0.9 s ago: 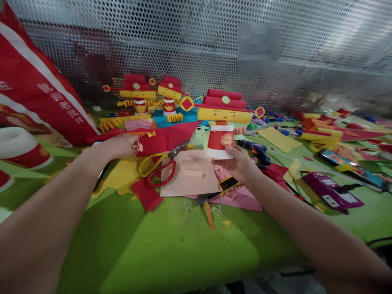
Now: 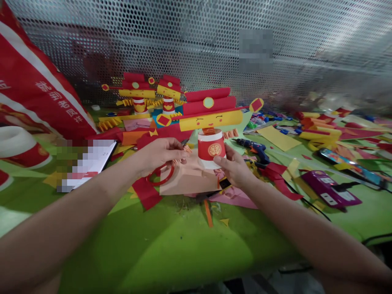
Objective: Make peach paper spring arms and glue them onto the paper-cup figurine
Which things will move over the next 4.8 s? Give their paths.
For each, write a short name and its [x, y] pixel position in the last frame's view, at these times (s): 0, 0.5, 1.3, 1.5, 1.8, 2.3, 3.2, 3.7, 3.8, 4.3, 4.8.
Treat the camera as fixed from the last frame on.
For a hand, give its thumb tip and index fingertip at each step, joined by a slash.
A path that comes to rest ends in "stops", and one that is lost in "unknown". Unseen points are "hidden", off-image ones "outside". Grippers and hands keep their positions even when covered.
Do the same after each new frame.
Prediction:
red and yellow paper-cup figurine: [209, 130] [209, 131] [206, 133] [205, 133] [205, 133] [205, 134] [207, 137] stops
peach paper spring arm: [230, 134] [229, 136] [227, 140] [226, 141] [226, 141] [225, 142] [226, 145] stops
left hand: [188, 156]/[184, 153] [190, 152]/[188, 150] [195, 151]/[189, 148] [194, 150]/[188, 148] [195, 149]/[188, 148] [194, 151]/[189, 148] [195, 152]/[191, 150] [196, 153]/[191, 149] stops
right hand: [213, 158]/[213, 146] [210, 160]/[212, 148] [204, 163]/[212, 150] [204, 164]/[211, 150] [205, 165]/[210, 153] [205, 166]/[208, 153] [203, 169]/[206, 156] [202, 170]/[203, 157] stops

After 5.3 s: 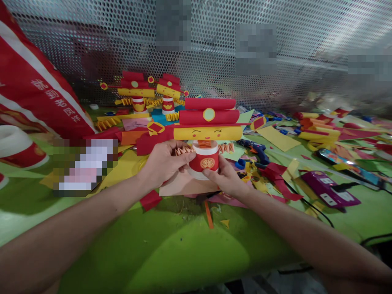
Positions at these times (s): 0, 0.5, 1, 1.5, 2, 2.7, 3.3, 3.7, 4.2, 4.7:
red and yellow paper-cup figurine: [206, 140] [207, 140] [207, 140] [209, 137] [212, 134] [213, 133] [209, 135] [208, 136] [206, 137] [206, 140]
peach paper spring arm: [184, 151] [184, 151] [184, 152] [184, 148] [186, 145] [187, 143] [183, 146] [181, 148] stops
left hand: [198, 155]/[191, 152] [198, 156]/[191, 152] [196, 155]/[191, 152] [200, 154]/[190, 148] [194, 153]/[187, 138] [193, 151]/[185, 148] [192, 152]/[185, 146] [193, 152]/[186, 147] [194, 151]/[186, 150] [196, 152]/[186, 153]
right hand: [201, 171]/[200, 159] [202, 170]/[201, 159] [201, 170]/[202, 159] [203, 168]/[201, 152] [206, 165]/[206, 145] [207, 163]/[205, 145] [203, 166]/[202, 153] [202, 169]/[202, 149] [201, 171]/[202, 158] [199, 172]/[203, 159]

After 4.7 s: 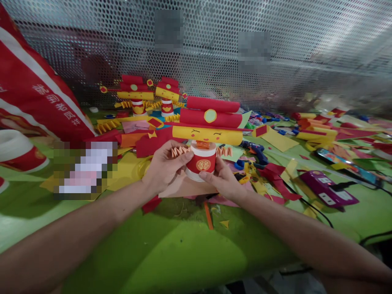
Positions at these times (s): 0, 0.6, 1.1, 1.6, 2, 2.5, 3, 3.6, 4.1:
red and yellow paper-cup figurine: [205, 141] [212, 133] [204, 135] [199, 132] [199, 133] [199, 133] [194, 131] [184, 125] [194, 130]
peach paper spring arm: [181, 152] [186, 141] [176, 144] [173, 143] [173, 143] [172, 143] [169, 141] [160, 136] [168, 141]
peach paper spring arm: [224, 152] [228, 146] [222, 146] [216, 144] [217, 145] [217, 145] [211, 140] [201, 133] [211, 140]
left hand: [194, 154]/[185, 155] [198, 157]/[188, 147] [205, 162]/[198, 153] [200, 159]/[192, 150] [200, 159]/[193, 150] [199, 159]/[192, 150] [194, 155]/[188, 148] [188, 148]/[181, 143] [194, 156]/[188, 148]
right hand: [198, 174]/[202, 161] [205, 163]/[205, 152] [209, 163]/[206, 155] [223, 146]/[222, 144] [221, 146]/[221, 146] [223, 145]/[222, 145] [223, 144]/[221, 145] [219, 148]/[216, 149] [212, 153]/[210, 150]

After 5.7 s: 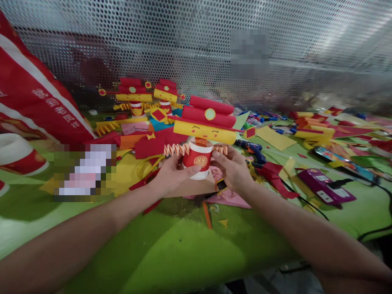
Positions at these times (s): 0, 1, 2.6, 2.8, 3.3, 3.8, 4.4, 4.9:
red and yellow paper-cup figurine: hidden [201, 140] [134, 119] [135, 120] stops
peach paper spring arm: hidden [174, 151] [119, 130] [122, 131] [121, 132] [121, 136] stops
peach paper spring arm: [220, 150] [217, 151] [214, 159] [211, 160] [215, 164] stops
small peach paper sheet: [190, 185] [190, 185] [190, 185] [190, 185] [184, 176] [187, 170] [201, 155] [208, 177]
right hand: [213, 152]/[214, 148] [214, 149]/[211, 154] [214, 164]/[210, 158] [216, 163]/[210, 158] [203, 194]/[199, 184] [207, 179]/[208, 185] [233, 143]/[230, 145] [249, 137]/[237, 145]

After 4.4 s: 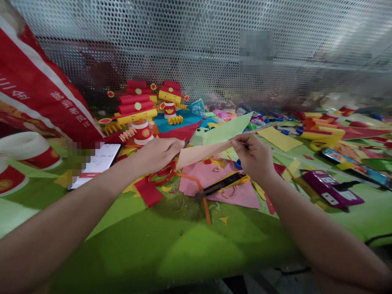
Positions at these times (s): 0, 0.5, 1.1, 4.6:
small peach paper sheet: [202, 153] [208, 173] [195, 174] [184, 166]
left hand: [180, 143]/[182, 148] [182, 174]/[191, 172] [173, 174]/[183, 171] [193, 193]/[198, 194]
right hand: [234, 142]/[231, 144] [249, 136]/[238, 144] [223, 149]/[222, 156] [215, 112]/[216, 113]

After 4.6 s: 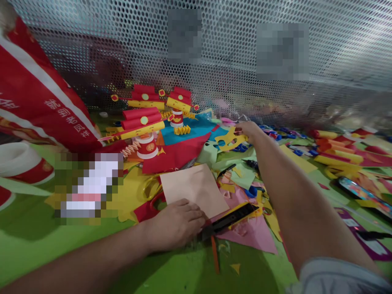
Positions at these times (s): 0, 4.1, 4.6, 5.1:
light green paper sheet: [209, 154] [236, 159] stops
left hand: [202, 229]/[208, 229] [233, 146]/[236, 141] [228, 144]/[235, 138] [230, 148]/[235, 141]
right hand: [228, 126]/[228, 127] [235, 134]/[240, 136] unknown

